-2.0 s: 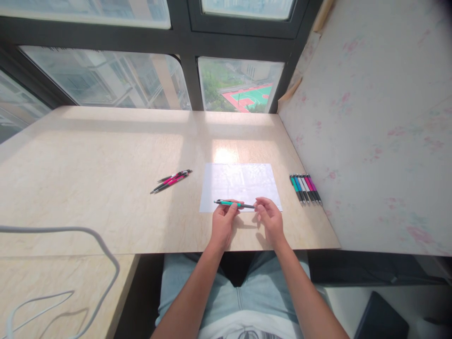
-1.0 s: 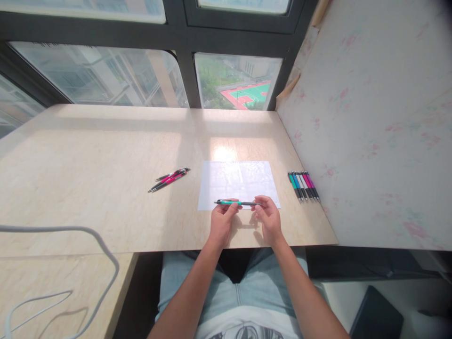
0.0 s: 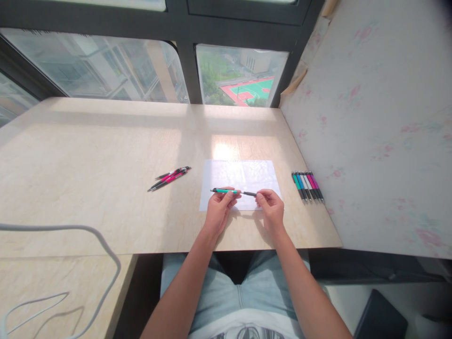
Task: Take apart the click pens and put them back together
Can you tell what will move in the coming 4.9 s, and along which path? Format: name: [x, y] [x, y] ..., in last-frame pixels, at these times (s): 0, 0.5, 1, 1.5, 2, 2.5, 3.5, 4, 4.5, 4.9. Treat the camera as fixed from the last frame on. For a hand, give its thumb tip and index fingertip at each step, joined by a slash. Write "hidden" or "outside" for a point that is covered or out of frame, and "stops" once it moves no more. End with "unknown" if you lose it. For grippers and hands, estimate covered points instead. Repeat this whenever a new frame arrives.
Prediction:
green pen barrel: [224, 191] [217, 189] [212, 190] [214, 190] [215, 189] [214, 189] [212, 189] [218, 190] [221, 190] [215, 190]
black pen grip section: [251, 194] [246, 187] [256, 179] [256, 180] [251, 180] stops
thin ink refill: hidden [236, 188] [234, 184] [236, 185] [238, 187] [238, 190] [234, 187] [240, 195] [242, 201] [249, 191]
small pen spring: hidden hidden hidden hidden hidden [248, 191] [248, 181] stops
left hand: [233, 192]/[233, 190] [226, 189]/[225, 187] [220, 188]/[218, 185] [222, 188]/[221, 186] [224, 188]/[222, 186] [224, 188]/[223, 187] [222, 188]/[221, 185] [226, 189]/[226, 188] [228, 191]/[228, 190] [222, 189]/[222, 188]
right hand: [259, 195]/[258, 195] [256, 189]/[250, 188] [263, 184]/[261, 180] [260, 185]/[260, 180] [258, 187]/[254, 176] [252, 193]/[248, 194] [249, 183]/[249, 182] [255, 191]/[249, 188] [250, 208]/[246, 208] [253, 198]/[255, 204]

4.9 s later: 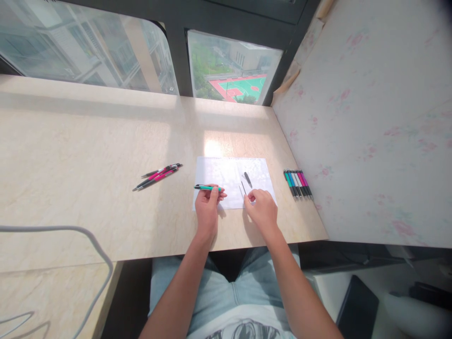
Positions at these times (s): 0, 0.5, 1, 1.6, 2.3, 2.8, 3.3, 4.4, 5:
green pen barrel: [209, 188] [211, 189] [220, 192] [220, 191] [218, 190] [218, 190] [215, 189] [226, 173] [225, 176]
thin ink refill: [244, 189] [237, 178] stops
tiny pen click piece: hidden hidden hidden hidden [238, 189] [231, 177] stops
left hand: [217, 188]/[217, 186] [219, 189]/[219, 187] [229, 193]/[229, 191] [229, 194]/[228, 192] [227, 192]/[227, 192] [227, 192]/[228, 192] [224, 191]/[225, 190] [225, 180]/[226, 179] [237, 216]/[234, 227]
right hand: [248, 196]/[249, 202] [239, 186]/[240, 191] [240, 194]/[235, 190] [237, 195]/[238, 189] [243, 193]/[236, 189] [233, 177]/[231, 176] [265, 200]/[261, 199] [267, 206]/[260, 202] [263, 208]/[256, 211]

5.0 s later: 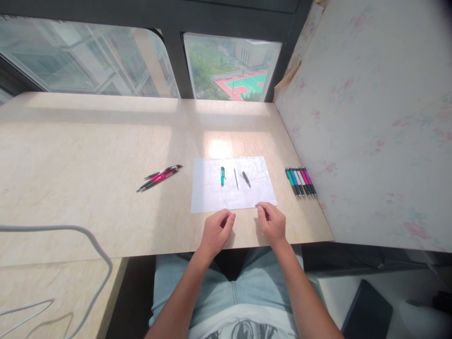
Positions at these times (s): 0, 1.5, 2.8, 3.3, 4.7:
green pen barrel: [222, 176] [222, 176] [214, 188] [212, 185] [204, 185]
left hand: [233, 216]/[231, 227] [223, 185]/[220, 178] [218, 191]/[216, 188] [218, 189]/[218, 186] [206, 186]/[210, 188]
right hand: [260, 208]/[255, 211] [251, 211]/[253, 222] [254, 207]/[253, 214] [228, 177]/[230, 175] [214, 181]/[214, 180]

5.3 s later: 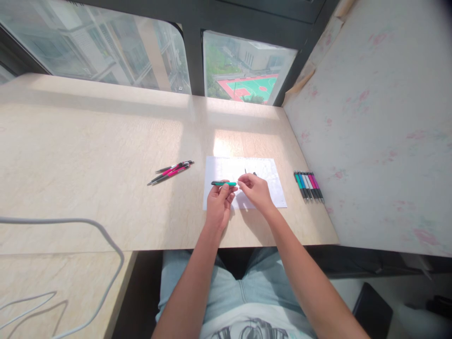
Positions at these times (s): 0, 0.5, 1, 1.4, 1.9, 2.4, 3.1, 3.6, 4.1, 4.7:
green pen barrel: [224, 184] [234, 187] [233, 187] [225, 184] [227, 184] [229, 185] [237, 189] [236, 188] [235, 188] [232, 187]
thin ink refill: [246, 171] [246, 171] [246, 171] [246, 171] [244, 176] [244, 191] [258, 201] [255, 197] [252, 194] [251, 192]
tiny pen click piece: [238, 183] [248, 188] hidden hidden hidden hidden hidden hidden hidden hidden
left hand: [228, 184]/[227, 183] [239, 189]/[238, 186] [240, 190]/[237, 186] [231, 186]/[230, 185] [233, 188]/[232, 186] [235, 189]/[234, 187] [245, 194]/[242, 189] [243, 193]/[241, 189] [242, 193]/[240, 189] [238, 191]/[237, 187]
right hand: [239, 182]/[238, 183] [248, 189]/[246, 189] [247, 190]/[244, 189] [254, 192]/[252, 189] [249, 186]/[247, 181] [247, 193]/[244, 195] [268, 209]/[264, 210] [262, 201]/[259, 204] [257, 195]/[255, 199] [249, 194]/[249, 195]

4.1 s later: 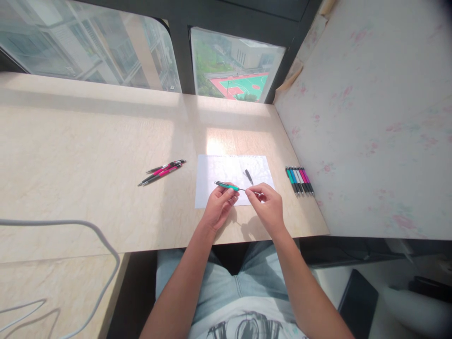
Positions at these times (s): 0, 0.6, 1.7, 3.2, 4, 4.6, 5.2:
black pen grip section: [249, 176] [249, 176] [249, 176] [249, 176] [249, 176] [249, 176] [256, 186]
small pen spring: hidden hidden [242, 175] [254, 186] [245, 187] hidden hidden
right hand: [248, 191]/[247, 195] [241, 191]/[241, 191] [244, 175]/[241, 176] [256, 187]/[257, 185] [246, 189]/[245, 188] [253, 184]/[254, 181] [264, 189]/[263, 187]

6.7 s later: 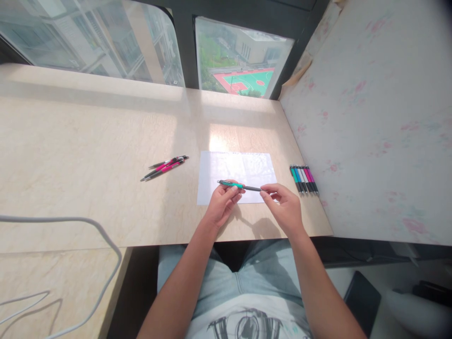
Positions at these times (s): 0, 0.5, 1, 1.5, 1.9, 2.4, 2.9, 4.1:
green pen barrel: [231, 184] [230, 184] [231, 184] [232, 184] [232, 185] [231, 185] [230, 184] [299, 183]
black pen grip section: [253, 189] [250, 188] [251, 189] [252, 191] [251, 191] [250, 189] [248, 190] [274, 194]
left hand: [238, 187]/[236, 184] [239, 187]/[236, 185] [240, 187]/[238, 186] [240, 188]/[238, 186] [240, 188]/[238, 186] [240, 187]/[238, 186] [239, 188]/[237, 186] [231, 182]/[237, 187]
right hand: [263, 193]/[260, 190] [260, 191]/[259, 191] [257, 192]/[258, 190] [259, 190]/[260, 205] [259, 189]/[257, 197] [257, 192]/[257, 194] [256, 192]/[257, 197] [316, 173]/[304, 178]

